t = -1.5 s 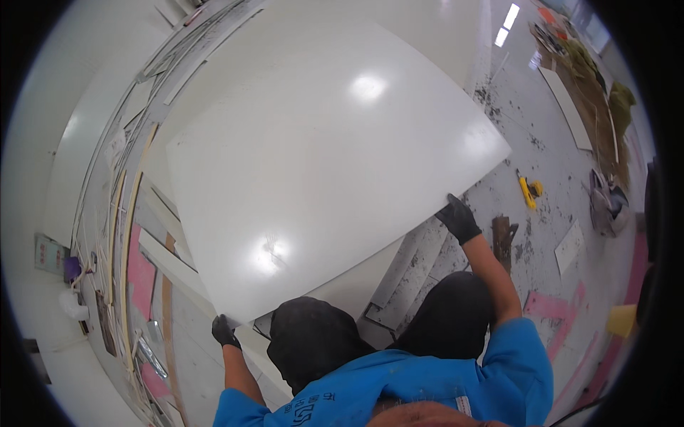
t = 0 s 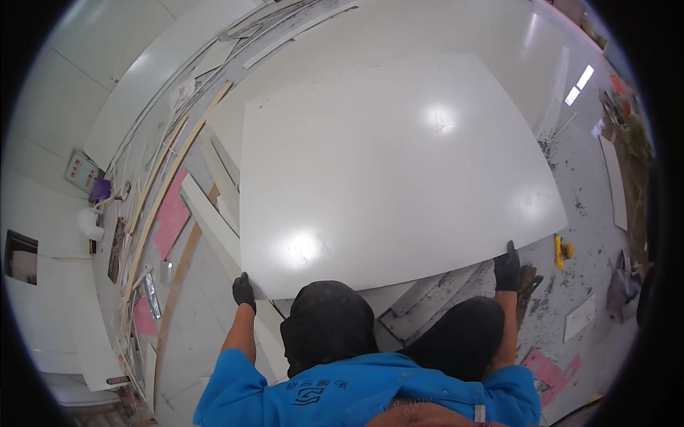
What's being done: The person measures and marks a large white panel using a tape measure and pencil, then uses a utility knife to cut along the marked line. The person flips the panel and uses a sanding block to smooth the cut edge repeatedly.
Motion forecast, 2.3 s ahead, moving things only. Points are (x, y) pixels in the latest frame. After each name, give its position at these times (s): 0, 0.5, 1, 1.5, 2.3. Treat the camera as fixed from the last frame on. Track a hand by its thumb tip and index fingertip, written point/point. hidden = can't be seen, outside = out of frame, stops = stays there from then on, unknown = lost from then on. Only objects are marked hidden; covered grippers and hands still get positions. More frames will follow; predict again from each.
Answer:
large white panel: (385, 171) (436, 150) (470, 75) (456, 47) (344, 153)
left hand: (241, 271)/(246, 280) (287, 199)/(277, 201) (337, 181)/(339, 184) (181, 64)/(234, 24) (235, 276)/(251, 264)
right hand: (512, 243)/(506, 236) (568, 240)/(567, 231) unknown

